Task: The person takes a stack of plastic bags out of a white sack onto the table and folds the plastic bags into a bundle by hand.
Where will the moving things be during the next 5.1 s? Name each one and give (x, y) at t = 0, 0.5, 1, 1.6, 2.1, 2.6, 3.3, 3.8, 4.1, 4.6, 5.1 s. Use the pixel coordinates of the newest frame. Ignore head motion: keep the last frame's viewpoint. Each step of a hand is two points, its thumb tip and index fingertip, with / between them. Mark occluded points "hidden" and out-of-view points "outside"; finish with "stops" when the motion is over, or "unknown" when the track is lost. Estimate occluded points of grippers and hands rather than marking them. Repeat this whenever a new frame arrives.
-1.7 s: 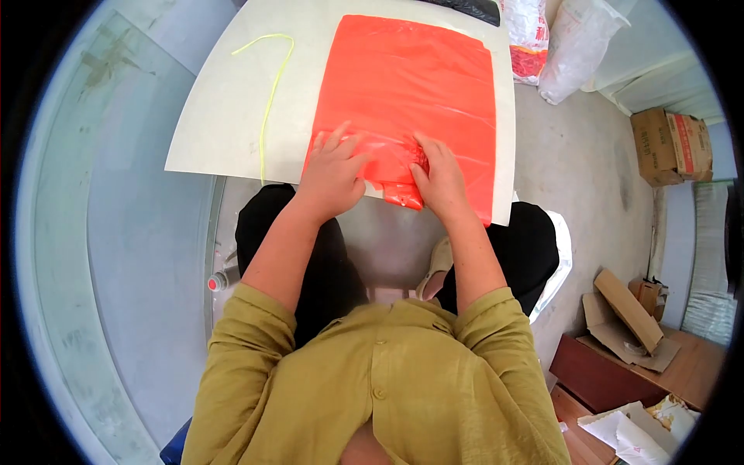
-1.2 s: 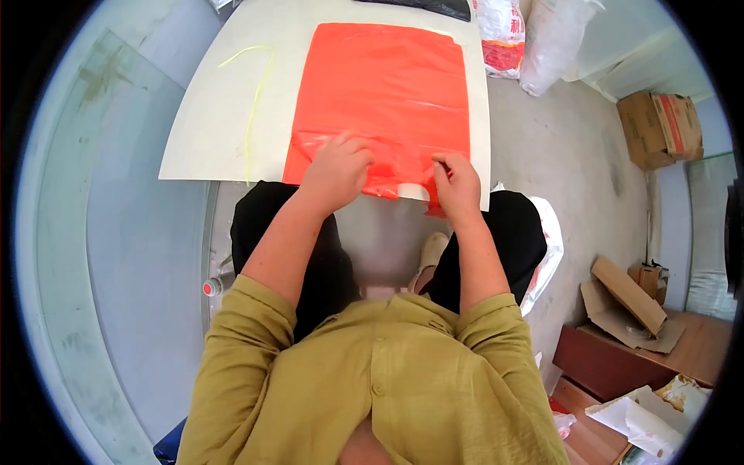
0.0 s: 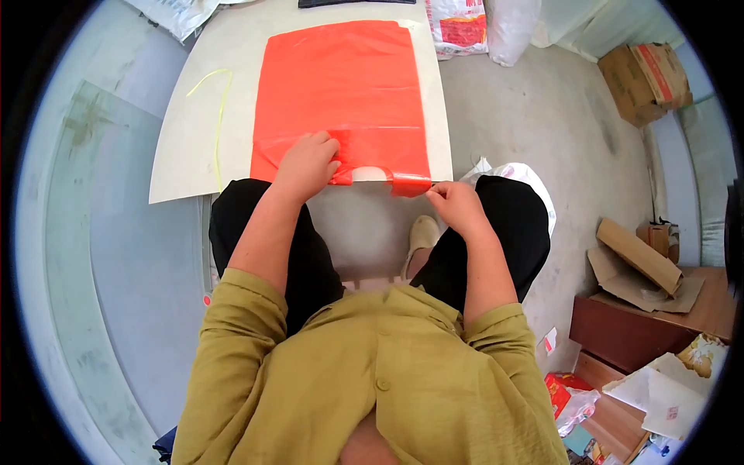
bunch of red plastic bags: (339, 99) (336, 98) (334, 95) (328, 95) (327, 95) (321, 92) (321, 94) (326, 98) (328, 96) (332, 99) (337, 98)
left hand: (333, 162)/(331, 155) (327, 154)/(322, 123) (325, 153)/(320, 122) (322, 160)/(320, 124) (322, 163)/(324, 126) (320, 163)/(327, 135) (320, 163)/(329, 138) (320, 163)/(330, 139) (322, 158)/(329, 135) (355, 176)/(366, 160) (371, 189)/(383, 178)
right hand: (431, 192)/(432, 195) (389, 147)/(385, 122) (367, 120)/(368, 96) (342, 102)/(337, 83) (331, 97)/(329, 77) unknown

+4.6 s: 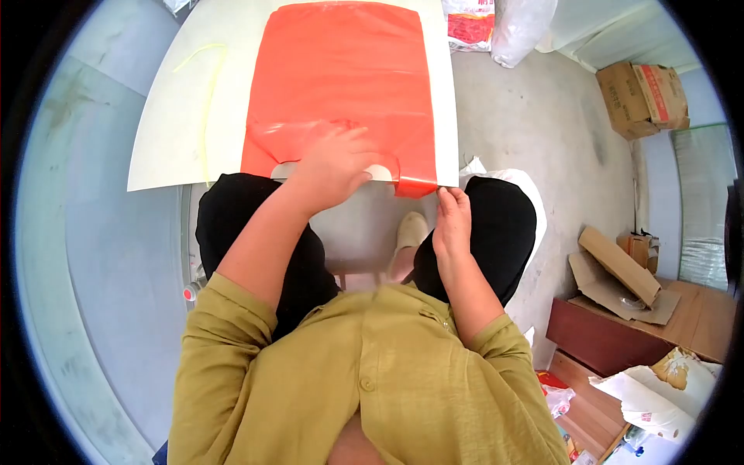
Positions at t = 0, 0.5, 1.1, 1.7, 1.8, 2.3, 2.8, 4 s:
bunch of red plastic bags: (341, 88) (347, 89) (349, 91) (353, 85) (352, 82) (345, 74) (336, 74) (333, 70)
left hand: (362, 176)/(376, 161) (377, 191)/(390, 181) (377, 204)/(395, 189) (419, 210)/(428, 179) (416, 202)/(421, 179) (355, 142)/(355, 138) (328, 132)/(323, 115) (314, 148)/(319, 130)
right hand: (443, 189)/(448, 188) (422, 199)/(427, 191) (432, 199)/(434, 184) (438, 187)/(433, 176) (436, 182)/(428, 173) (412, 148)/(406, 121) (394, 121)/(389, 107) (341, 149)/(338, 122)

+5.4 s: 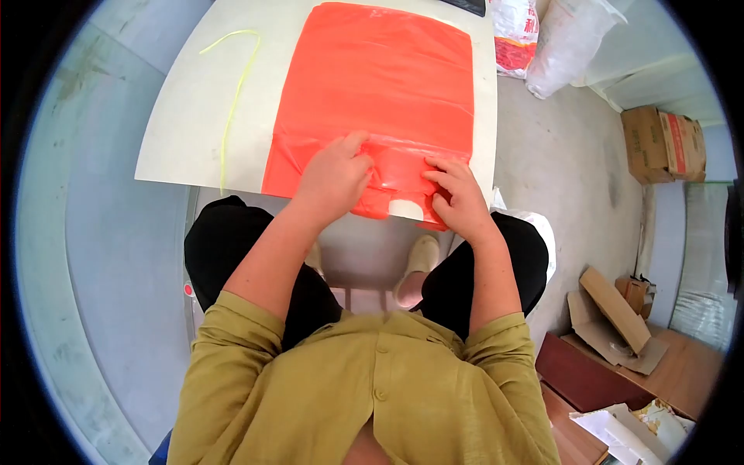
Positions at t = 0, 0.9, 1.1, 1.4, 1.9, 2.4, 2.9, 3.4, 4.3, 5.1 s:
bunch of red plastic bags: (378, 93) (393, 95) (391, 94) (389, 94) (384, 93) (381, 92) (377, 91) (377, 93) (383, 103) (381, 117)
left hand: (364, 173)/(366, 164) (373, 196)/(372, 165) (370, 203)/(372, 163) (361, 206)/(374, 161) (359, 215)/(371, 163) (360, 177)/(364, 162) (358, 165)/(357, 155) (351, 178)/(367, 154) (310, 178)/(313, 163) (306, 166)/(295, 154)
right hand: (441, 195)/(428, 174) (441, 174)/(434, 164) (441, 173)/(434, 165) (441, 179)/(433, 170) (395, 201)/(387, 185) (389, 179)/(393, 177) (388, 191)/(381, 167) (393, 183)/(382, 157) (412, 186)/(406, 176) (443, 180)/(450, 160)

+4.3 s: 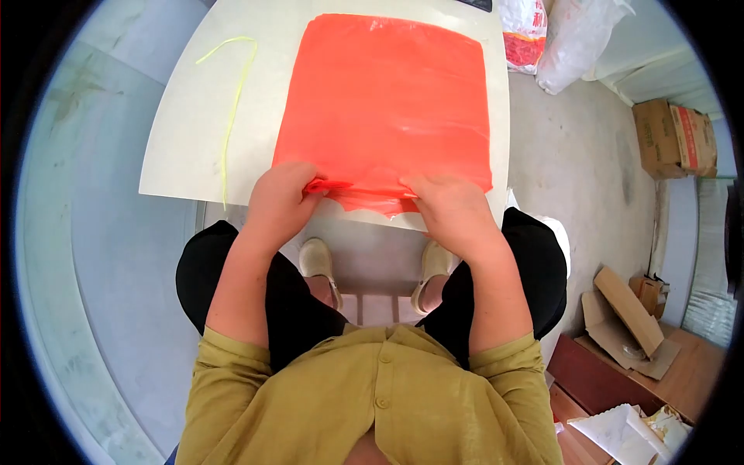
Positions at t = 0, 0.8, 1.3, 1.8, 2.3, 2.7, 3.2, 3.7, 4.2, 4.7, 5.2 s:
bunch of red plastic bags: (387, 109) (386, 124) (388, 126) (387, 126) (388, 125) (393, 122) (396, 143) (384, 141) (390, 149) (395, 149) (398, 151)
left hand: (314, 192)/(315, 176) (308, 179)/(297, 166) (294, 177)/(288, 169) (299, 189)/(295, 163) (309, 203)/(331, 167) (298, 198)/(316, 164) (304, 164)/(300, 166) (265, 138)/(288, 137) (302, 174)/(304, 151) (302, 159)/(298, 134) (305, 154)/(298, 129)
right hand: (421, 199)/(414, 188) (454, 189)/(462, 166) (461, 182)/(465, 177) (451, 208)/(461, 178) (468, 214)/(460, 173) (477, 213)/(463, 178) (495, 192)/(498, 175) (495, 173)/(493, 157) (493, 182)/(490, 161) (485, 188)/(486, 157) (488, 189)/(490, 160)

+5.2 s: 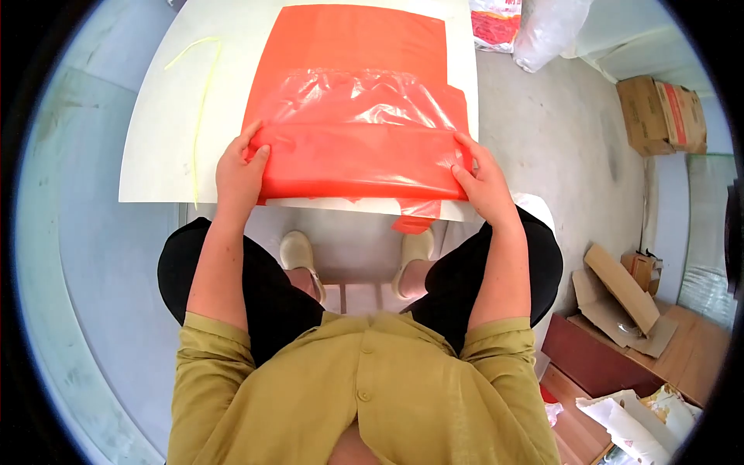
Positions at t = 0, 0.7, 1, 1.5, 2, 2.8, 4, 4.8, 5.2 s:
left hand: (266, 146)/(259, 123) (240, 169)/(242, 153) (239, 168)/(244, 155) (240, 174)/(247, 161) (242, 175)/(248, 161) (253, 178)/(251, 151) stops
right hand: (457, 166)/(457, 137) (476, 185)/(473, 169) (479, 182)/(477, 173) (469, 179)/(466, 168) (466, 184)/(472, 162) (464, 185)/(471, 159) (467, 186)/(472, 166) (415, 156)/(415, 130) (396, 146)/(402, 127)

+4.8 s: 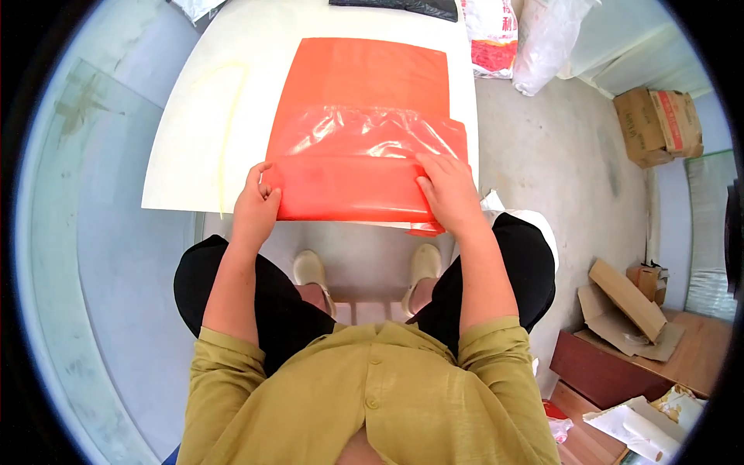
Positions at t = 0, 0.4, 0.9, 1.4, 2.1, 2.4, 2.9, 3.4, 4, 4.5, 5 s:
bunch of red plastic bags: (365, 165) (368, 165) (367, 168) (361, 165) (362, 170) (363, 174) (368, 176) (371, 176) (368, 170) (362, 143) (367, 144)
left hand: (275, 191)/(270, 169) (276, 192)/(275, 170) (278, 192)/(276, 173) (278, 188)/(271, 170) (341, 214)/(344, 172) (333, 223)/(348, 172) (314, 224)/(333, 171) (314, 224)/(325, 176) (293, 207)/(313, 181) (299, 141)/(306, 108) (314, 171)/(339, 134)
right hand: (421, 177)/(421, 154) (405, 168)/(410, 152) (396, 175)/(407, 173) (394, 164)/(403, 167) (377, 176)/(374, 163) (394, 225)/(392, 174) (413, 236)/(417, 178) (416, 227)/(418, 181) (435, 213)/(415, 181) (423, 143)/(420, 114) (413, 173)/(395, 139)

